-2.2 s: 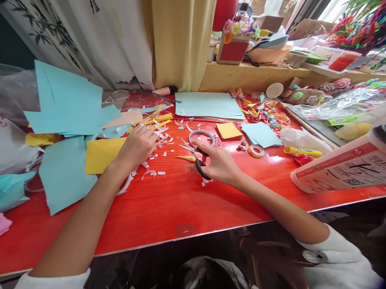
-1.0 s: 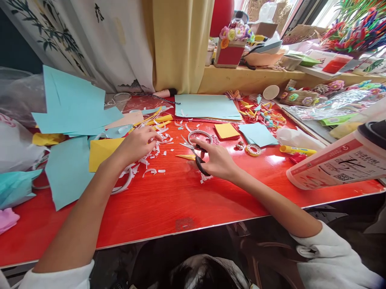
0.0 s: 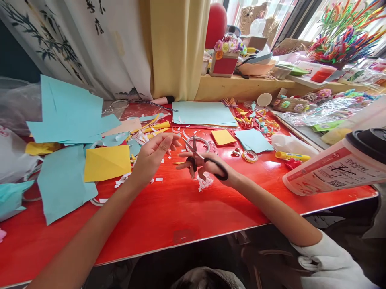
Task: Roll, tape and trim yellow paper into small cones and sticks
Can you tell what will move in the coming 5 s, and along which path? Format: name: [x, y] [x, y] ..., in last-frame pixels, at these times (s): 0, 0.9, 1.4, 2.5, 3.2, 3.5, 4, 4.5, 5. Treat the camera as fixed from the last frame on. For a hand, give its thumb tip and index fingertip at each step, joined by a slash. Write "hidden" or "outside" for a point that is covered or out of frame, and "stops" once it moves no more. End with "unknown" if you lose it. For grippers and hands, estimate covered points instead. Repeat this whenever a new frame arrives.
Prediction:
black-handled scissors: [198, 158] [195, 167] [256, 186] [259, 174] [250, 173] [246, 174] [255, 169] stops
small yellow paper square: [223, 136] [223, 136] [223, 136] [228, 136] [206, 143] [197, 153] [194, 134] [207, 140] [199, 152]
left hand: [172, 137]/[180, 138] [170, 139]/[173, 151] [182, 146]/[178, 158] [226, 132]/[224, 136] [208, 127]/[210, 129] [199, 134]/[199, 134] [186, 134]/[182, 127] [203, 157]/[206, 141] [199, 141]/[199, 145]
right hand: [200, 162]/[179, 155] [194, 168]/[192, 147] [257, 191]/[252, 178] [259, 182]/[260, 165] [252, 181]/[253, 168] [253, 177]/[246, 167] [195, 138]/[189, 142] [208, 135]/[201, 144] [201, 142]/[197, 151]

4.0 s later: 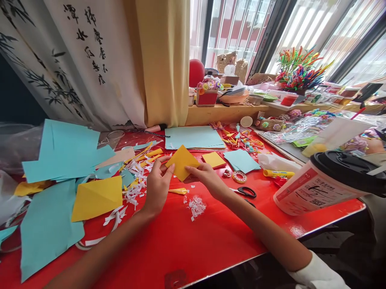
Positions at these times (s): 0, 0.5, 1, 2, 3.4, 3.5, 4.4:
small yellow paper square: [183, 163] [195, 168] [188, 180] [188, 182] [188, 183] stops
left hand: [175, 165]/[172, 157] [193, 185]/[194, 169] [188, 170]/[188, 172] [189, 172]/[185, 175] [186, 170]/[183, 176] [186, 170]/[182, 177] [187, 173]/[183, 181]
right hand: [184, 167]/[179, 170] [194, 165]/[189, 172] [189, 172]/[187, 179] [189, 173]/[188, 181] [189, 172]/[188, 181] [188, 172]/[187, 181] [190, 173]/[188, 174]

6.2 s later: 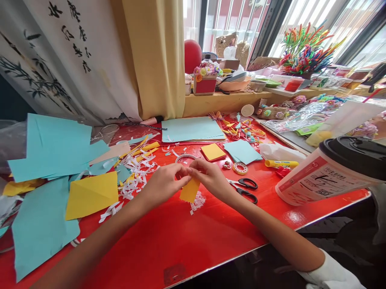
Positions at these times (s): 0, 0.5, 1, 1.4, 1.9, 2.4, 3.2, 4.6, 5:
small yellow paper square: [191, 188] [213, 156] [193, 167] [188, 176] [194, 178] [196, 175] [187, 167] [195, 173] [193, 174]
left hand: [191, 175]/[188, 181] [197, 172]/[196, 181] [188, 168]/[187, 163] [188, 165]/[187, 161] [195, 173]/[190, 178] [196, 170]/[191, 176] [192, 169]/[189, 162] [189, 164]/[189, 157] [187, 167]/[188, 156]
right hand: [189, 168]/[193, 175] [217, 140]/[216, 147] [198, 153]/[194, 161] [190, 164]/[191, 170] [195, 161]/[198, 168] [195, 157]/[198, 165] [192, 164]/[192, 170] [196, 161]/[195, 167] [197, 160]/[195, 168]

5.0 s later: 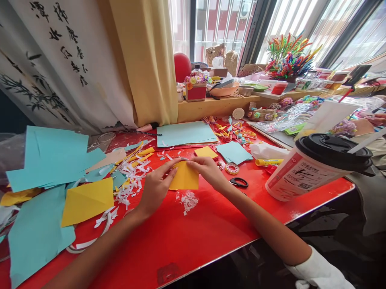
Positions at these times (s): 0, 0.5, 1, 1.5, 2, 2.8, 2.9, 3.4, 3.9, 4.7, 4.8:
small yellow paper square: [184, 176] [185, 177] [187, 176] [188, 177] [188, 178] [187, 179] [187, 179] [189, 181] [187, 187] stops
left hand: [178, 169]/[179, 159] [178, 170]/[179, 163] [180, 172]/[183, 167] [184, 173]/[183, 169] [184, 171]/[185, 176] [183, 171]/[183, 180] [184, 171]/[182, 181] [186, 175]/[186, 179] [187, 178]/[185, 183] stops
right hand: [188, 161]/[187, 169] [187, 162]/[187, 170] [187, 160]/[186, 169] [186, 163]/[185, 170] [185, 164]/[184, 168] [186, 161]/[187, 171] [184, 165]/[186, 171] [185, 166]/[187, 172] [183, 173]/[183, 177] [183, 171]/[187, 176] [184, 170]/[187, 175]

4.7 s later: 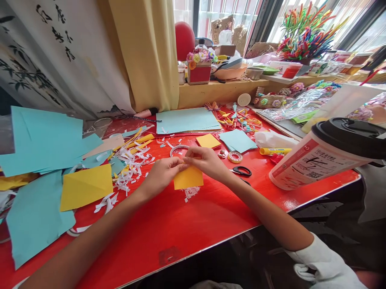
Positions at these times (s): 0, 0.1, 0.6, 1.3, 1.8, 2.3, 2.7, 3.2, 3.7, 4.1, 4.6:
small yellow paper square: [189, 176] [189, 174] [190, 168] [188, 161] [188, 162] [186, 161] [185, 164] [185, 166] [186, 167] stops
left hand: [188, 165]/[186, 170] [188, 165]/[187, 171] [189, 164]/[186, 173] [184, 157]/[185, 161] [183, 156]/[186, 160] [182, 156]/[182, 159] [181, 154]/[182, 155] [182, 155]/[183, 157] [183, 157]/[184, 159] [184, 159]/[186, 159] [182, 155]/[183, 161]
right hand: [184, 158]/[188, 163] [185, 156]/[189, 162] [187, 152]/[191, 158] [195, 142]/[187, 150] [191, 145]/[183, 154] [187, 154]/[184, 156] [188, 152]/[178, 145] [183, 154]/[176, 147] [182, 158]/[184, 166] [183, 158]/[187, 167] [180, 163]/[198, 167]

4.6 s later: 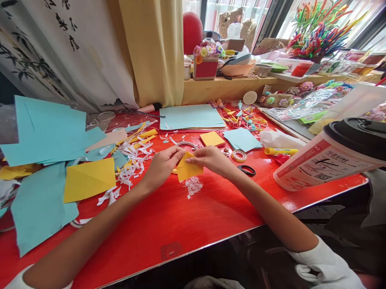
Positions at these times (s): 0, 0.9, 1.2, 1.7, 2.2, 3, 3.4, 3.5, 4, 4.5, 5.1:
left hand: [187, 151]/[188, 158] [186, 152]/[183, 161] [185, 152]/[183, 161] [185, 152]/[183, 161] [190, 155]/[187, 157] [185, 152]/[190, 148] [185, 153]/[190, 151] [187, 150]/[191, 150] [186, 153]/[189, 153] [186, 156]/[187, 161] [188, 159]/[192, 152]
right hand: [184, 160]/[202, 164] [185, 158]/[195, 166] [186, 159]/[189, 168] [187, 160]/[185, 163] [192, 150]/[191, 144] [192, 154]/[186, 153] [191, 155]/[186, 157] [191, 155]/[186, 157] [188, 157]/[186, 162] stops

